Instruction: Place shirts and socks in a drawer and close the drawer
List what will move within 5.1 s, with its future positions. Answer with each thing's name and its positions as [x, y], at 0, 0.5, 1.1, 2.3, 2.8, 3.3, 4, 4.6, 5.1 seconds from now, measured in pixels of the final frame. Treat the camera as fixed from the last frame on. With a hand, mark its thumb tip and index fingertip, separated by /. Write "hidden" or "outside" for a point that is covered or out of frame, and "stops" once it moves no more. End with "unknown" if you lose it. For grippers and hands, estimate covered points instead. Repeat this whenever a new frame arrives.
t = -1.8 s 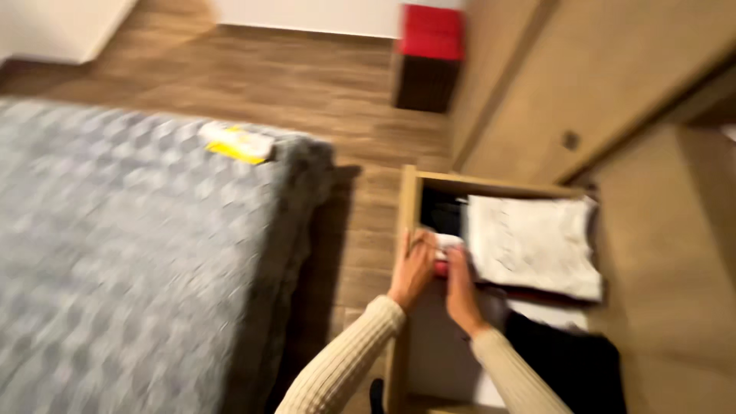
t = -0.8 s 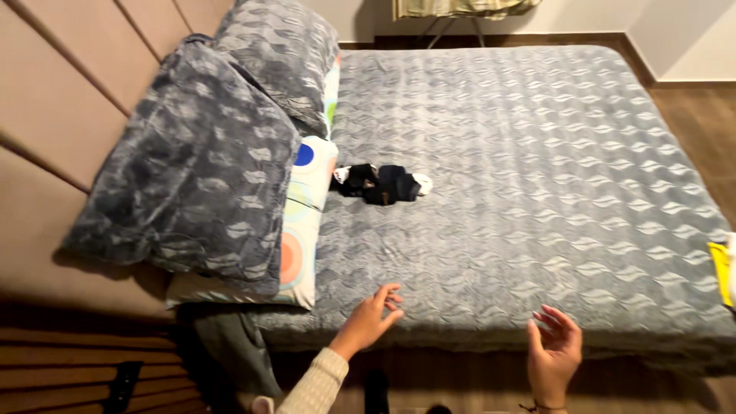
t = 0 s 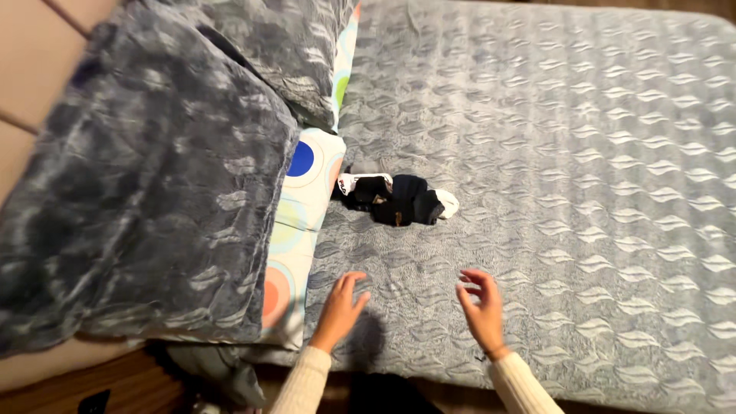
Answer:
bundle of navy and black socks: [405, 199] [405, 199] [406, 199] [421, 212] [475, 249] [484, 244] outside outside outside
folded gray socks: [366, 167] [366, 167] [366, 167] [366, 167] [374, 170] [417, 183] outside hidden hidden
left hand: [369, 295]/[366, 278] [370, 210]/[369, 195] [368, 220]/[365, 211] [373, 199]/[369, 199] [374, 182]/[363, 170] [417, 195]/[398, 177] outside/[570, 387] outside outside
right hand: [457, 287]/[462, 273] [403, 216]/[410, 203] [399, 230]/[399, 215] [413, 210]/[427, 208] [484, 245]/[485, 240] [499, 245]/[491, 239] outside outside outside

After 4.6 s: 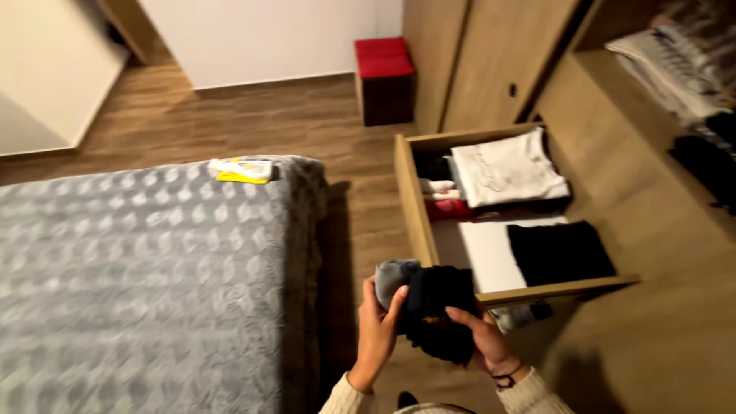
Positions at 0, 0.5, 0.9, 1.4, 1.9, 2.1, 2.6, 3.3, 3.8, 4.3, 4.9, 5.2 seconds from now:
bundle of navy and black socks: [440, 310] [548, 285] [550, 252] [543, 193] [529, 181] [497, 153] [440, 172] [433, 183] [442, 185] [442, 185] [442, 185] hidden
folded gray socks: [393, 282] [489, 192] [485, 185] [476, 171] [476, 171] [476, 171] [476, 171] [476, 171] [476, 171] [476, 171] hidden hidden
white and red rolled socks: [440, 198] [440, 198] [440, 198] [440, 198] [451, 198] [456, 202] [460, 220] [461, 221] [453, 208] [454, 216] [454, 216] hidden
left hand: [400, 289]/[386, 279] [474, 242]/[456, 225] [465, 230]/[465, 216] [445, 212]/[445, 203] [444, 210]/[440, 187] [450, 200]/[441, 189] [449, 220]/[448, 206] [449, 221]/[448, 203] [447, 217]/[442, 198] [451, 214]/[444, 197] [362, 345]/[358, 342] outside
right hand: [446, 311]/[442, 291] [560, 286]/[556, 276] [564, 252]/[555, 247] [557, 189]/[555, 183] [539, 176]/[537, 172] [499, 147]/[503, 138] [444, 183]/[440, 166] [444, 202]/[434, 182] [476, 231]/[452, 198] [470, 218]/[479, 189] [385, 259]/[382, 254] [299, 375]/[293, 370]

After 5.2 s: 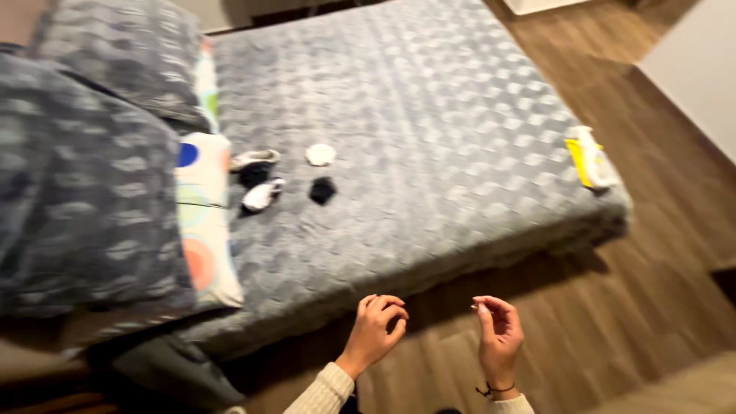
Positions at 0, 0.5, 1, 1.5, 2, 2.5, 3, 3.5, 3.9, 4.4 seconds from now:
dark gray and black folded socks: [322, 190] [322, 190] [322, 190] [322, 190] [307, 176] [254, 163] [253, 168] [254, 126] [290, 124] [415, 170]
folded plain white socks: [321, 154] [321, 154] [321, 154] [321, 154] [321, 154] [321, 154] [316, 154] [285, 108] [320, 136] [423, 216]
left hand: [403, 319]/[405, 317] [282, 282]/[284, 283] [283, 228]/[279, 225] [309, 194]/[303, 193] [312, 169]/[303, 186] [258, 159]/[255, 172] [253, 159]/[247, 168] [245, 119]/[243, 123] [285, 120]/[287, 118] [411, 164]/[415, 162]
right hand: [483, 304]/[484, 297] [367, 242]/[368, 236] [336, 172]/[339, 169] [322, 176]/[333, 169] [310, 175]/[319, 177] [316, 147]/[336, 144] [309, 154]/[318, 152] [279, 101]/[282, 102] [324, 128]/[318, 126] [435, 212]/[432, 201]

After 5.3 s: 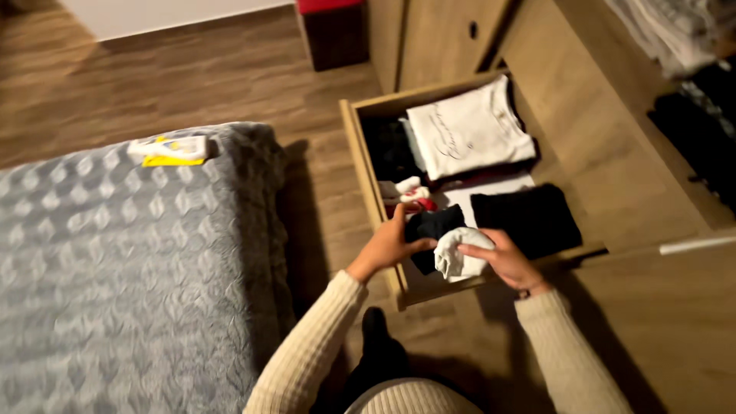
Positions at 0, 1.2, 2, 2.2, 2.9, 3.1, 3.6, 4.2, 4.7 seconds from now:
dark gray and black folded socks: [431, 230] [412, 236] [417, 231] [415, 237] [415, 233] [407, 238] hidden hidden hidden
folded plain white socks: [462, 253] [455, 218] [427, 266] [427, 270] [420, 269] [417, 268] hidden hidden hidden
left hand: [437, 242]/[419, 204] [416, 240]/[418, 236] [412, 241]/[415, 244] [416, 262]/[410, 259] [408, 247]/[403, 244] [382, 243]/[382, 227] outside outside outside
right hand: [454, 244]/[456, 234] [457, 226]/[458, 211] [423, 264]/[418, 257] [430, 263]/[424, 254] [421, 267]/[422, 273] [409, 216]/[406, 210] outside/[206, 393] outside outside

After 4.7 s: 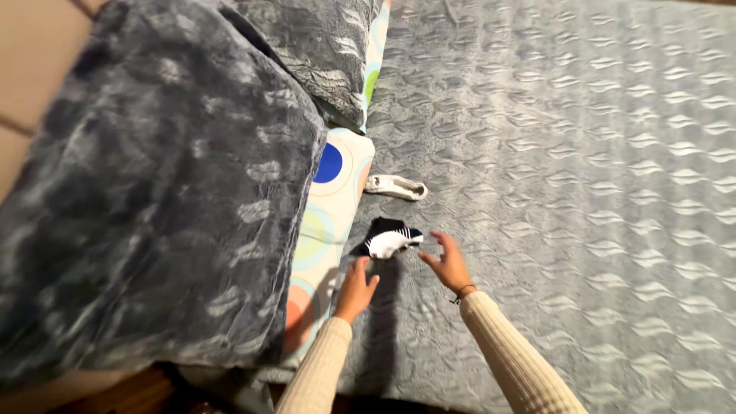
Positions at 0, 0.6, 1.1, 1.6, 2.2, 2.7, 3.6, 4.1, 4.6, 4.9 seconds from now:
white FILA socks with navy toes: [389, 243] [391, 247] [388, 248] [375, 260] [397, 261] [567, 406] outside outside outside outside
black socks with tan patch: [386, 225] [386, 225] [386, 225] [388, 228] [453, 246] outside hidden outside outside outside
left hand: [377, 278]/[368, 259] [375, 248]/[364, 245] [380, 233]/[375, 238] [375, 252]/[366, 256] [409, 267]/[404, 259] outside/[589, 398] outside outside outside outside
right hand: [419, 253]/[431, 231] [412, 248]/[412, 236] [398, 260]/[401, 264] [389, 230]/[408, 227] [457, 249]/[461, 245] outside unknown

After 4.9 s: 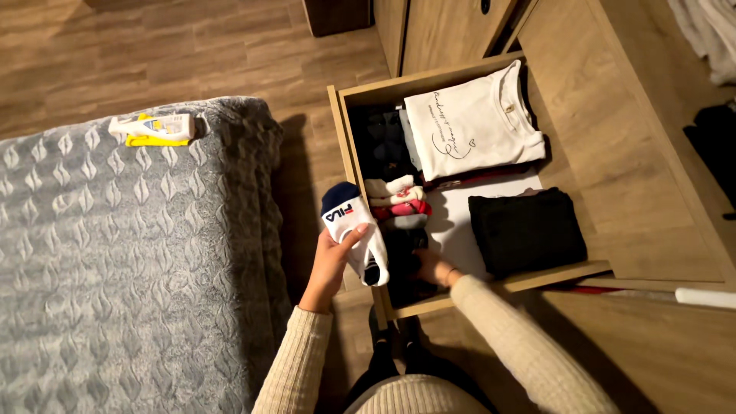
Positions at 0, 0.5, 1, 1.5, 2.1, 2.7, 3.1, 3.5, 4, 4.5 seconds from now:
white FILA socks with navy toes: [354, 232] [437, 223] [449, 246] [460, 245] hidden hidden hidden hidden hidden hidden
left hand: [368, 227]/[361, 219] [428, 198]/[431, 201] [455, 223]/[449, 219] [449, 228]/[454, 218] outside outside outside outside outside outside
right hand: [398, 278]/[405, 254] [464, 214]/[444, 226] [463, 264]/[461, 251] [471, 260]/[471, 252] [262, 347]/[265, 342] outside outside outside outside outside

